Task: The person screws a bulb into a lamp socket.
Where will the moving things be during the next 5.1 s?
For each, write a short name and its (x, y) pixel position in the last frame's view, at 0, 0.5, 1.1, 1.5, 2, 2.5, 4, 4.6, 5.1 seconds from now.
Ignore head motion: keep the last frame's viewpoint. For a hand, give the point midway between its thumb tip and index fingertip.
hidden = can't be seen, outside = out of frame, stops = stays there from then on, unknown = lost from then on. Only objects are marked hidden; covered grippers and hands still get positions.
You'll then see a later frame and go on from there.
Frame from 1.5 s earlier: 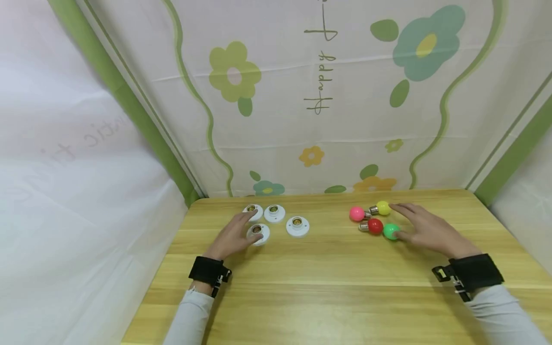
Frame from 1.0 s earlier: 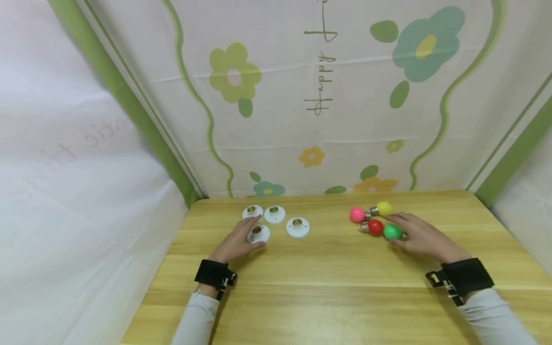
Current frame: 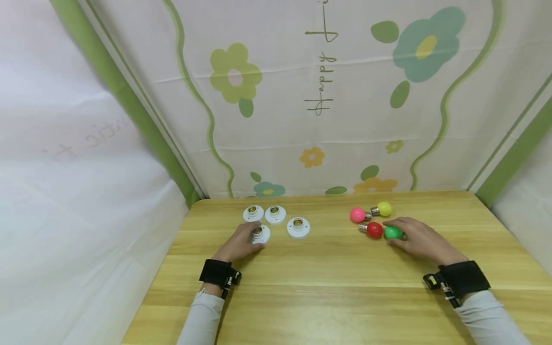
green light bulb: (393, 232) (393, 229) (390, 222) (384, 218) (375, 217) (367, 217) (352, 215) (344, 216) (342, 217)
white round lamp socket: (260, 234) (260, 235) (263, 231) (269, 228) (277, 227) (286, 226) (300, 229) (306, 231) (312, 232)
left hand: (262, 236) (263, 238) (265, 233) (271, 231) (279, 229) (289, 228) (304, 231) (311, 233) (317, 235)
right hand: (388, 235) (387, 229) (386, 223) (381, 221) (372, 220) (364, 220) (351, 216) (343, 218) (341, 219)

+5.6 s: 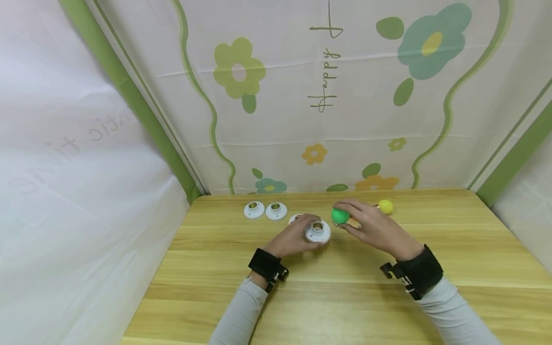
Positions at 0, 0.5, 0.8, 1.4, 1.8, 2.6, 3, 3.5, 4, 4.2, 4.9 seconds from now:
green light bulb: (340, 216) (334, 218) (332, 220) (332, 222) (332, 222) (333, 217) (331, 216) stops
white round lamp socket: (317, 231) (322, 233) (325, 235) (329, 235) (329, 236) (330, 231) stops
left hand: (323, 234) (329, 236) (332, 235) (336, 234) (338, 233) (338, 229) stops
right hand: (339, 219) (334, 223) (331, 226) (332, 227) (332, 225) (331, 221) (328, 220) stops

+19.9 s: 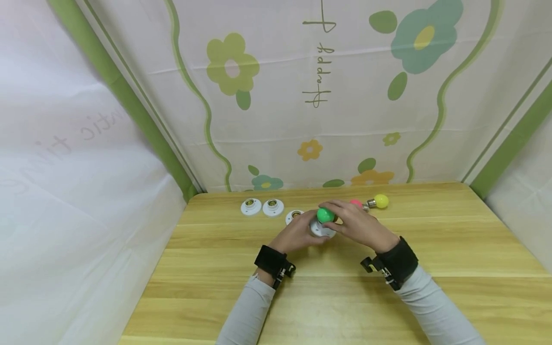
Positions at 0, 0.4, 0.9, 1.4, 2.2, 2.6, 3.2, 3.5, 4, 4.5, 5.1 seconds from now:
green light bulb: (325, 215) (325, 214) (325, 214) (328, 215) (342, 216) (349, 218) (362, 220) (364, 220) stops
white round lamp socket: (323, 227) (322, 227) (322, 227) (325, 227) (340, 229) (346, 230) (359, 232) (362, 233) stops
left hand: (330, 227) (330, 226) (329, 225) (327, 225) (315, 226) (310, 227) (304, 229) (302, 228) (299, 227) (299, 227) (296, 221)
right hand: (323, 218) (322, 217) (323, 218) (325, 218) (340, 219) (347, 221) (360, 222) (363, 222) (364, 224) (365, 223) (370, 218)

